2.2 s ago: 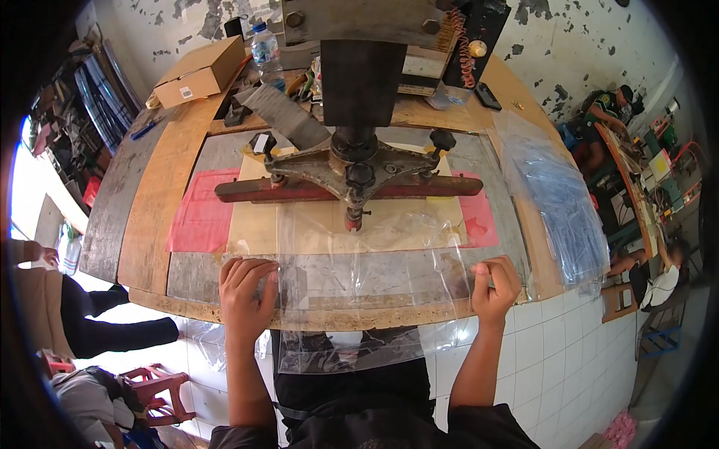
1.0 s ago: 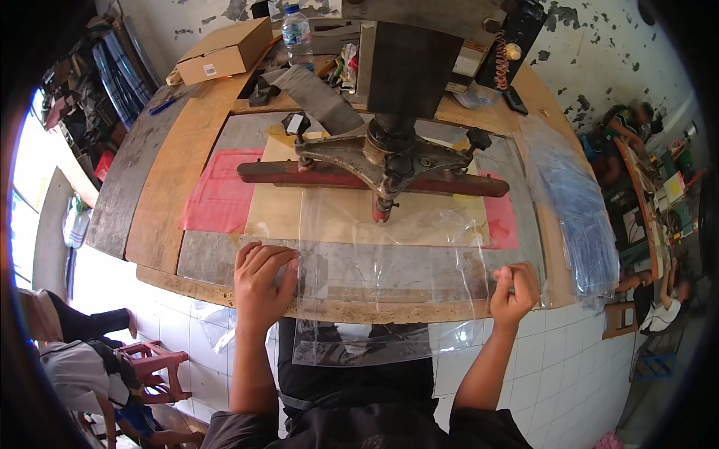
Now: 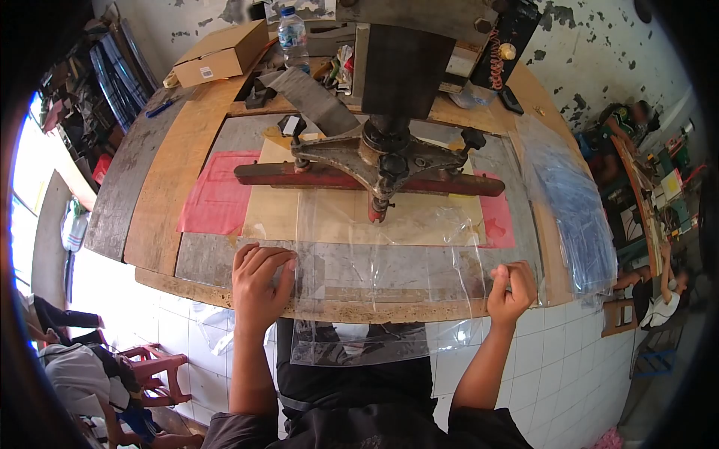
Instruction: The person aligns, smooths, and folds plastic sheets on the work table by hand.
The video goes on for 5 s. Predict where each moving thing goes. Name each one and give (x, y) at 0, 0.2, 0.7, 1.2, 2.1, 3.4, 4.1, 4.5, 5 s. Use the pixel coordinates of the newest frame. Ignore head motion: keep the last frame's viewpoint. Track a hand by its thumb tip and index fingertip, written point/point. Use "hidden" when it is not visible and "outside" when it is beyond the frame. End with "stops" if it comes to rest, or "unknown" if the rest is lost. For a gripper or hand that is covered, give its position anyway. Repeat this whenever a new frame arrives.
clear plastic sheet: (388, 278) (387, 278) (386, 281) (385, 282) (386, 296) stops
left hand: (289, 262)/(290, 257) (289, 261)/(291, 258) (289, 264)/(289, 259) (294, 269)/(289, 245) (304, 284)/(296, 253) (301, 280)/(292, 237) (303, 279)/(300, 255) (308, 283)/(310, 282) (309, 285)/(302, 256)
right hand: (500, 264)/(500, 275) (501, 262)/(500, 275) (499, 263)/(499, 276) (492, 259)/(495, 267) (476, 254)/(487, 224) (487, 279)/(504, 256) (488, 281)/(505, 258) (487, 279)/(504, 256) (481, 273)/(496, 249)

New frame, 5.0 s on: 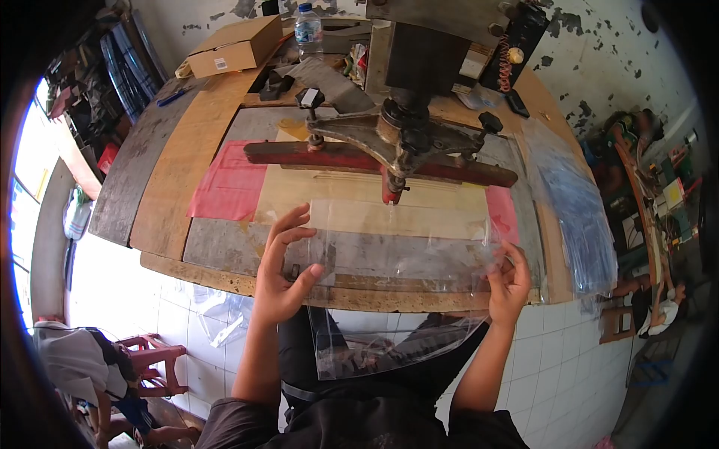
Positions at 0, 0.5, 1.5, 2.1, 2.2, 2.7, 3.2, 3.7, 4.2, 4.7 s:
clear plastic sheet: (399, 286) (399, 293) (407, 315) (387, 328) (386, 328) (397, 335) (400, 336) (403, 338) (415, 322) (403, 308)
left hand: (322, 266)/(316, 238) (318, 278)/(313, 269) (431, 339)/(443, 306) (434, 329)/(439, 320) (433, 328)/(435, 319) (421, 327)/(422, 318) (420, 330)/(419, 319) (419, 326)/(417, 318) (343, 342)/(351, 328) (331, 292)/(324, 280)
right hand: (488, 264)/(503, 241) (485, 262)/(497, 240) (465, 309)/(475, 280) (428, 341)/(461, 292) (425, 342)/(440, 303) (426, 326)/(435, 303) (436, 314)/(437, 303) (432, 315)/(436, 304) (513, 287)/(509, 284) (488, 261)/(482, 259)

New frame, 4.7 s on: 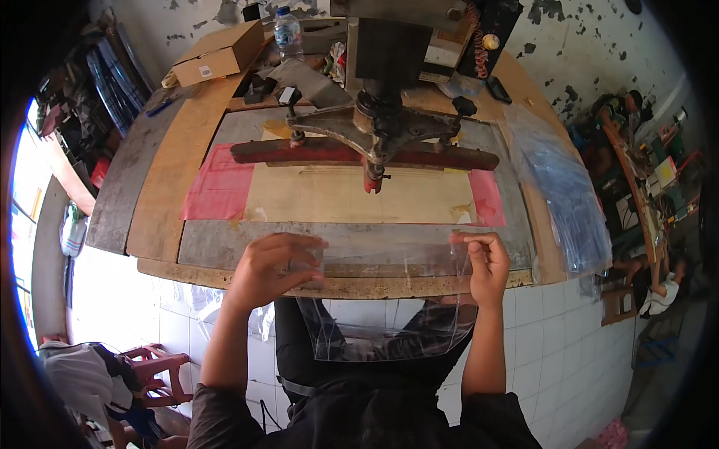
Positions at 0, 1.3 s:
left hand: (319, 280)/(311, 269) (303, 255)/(302, 238)

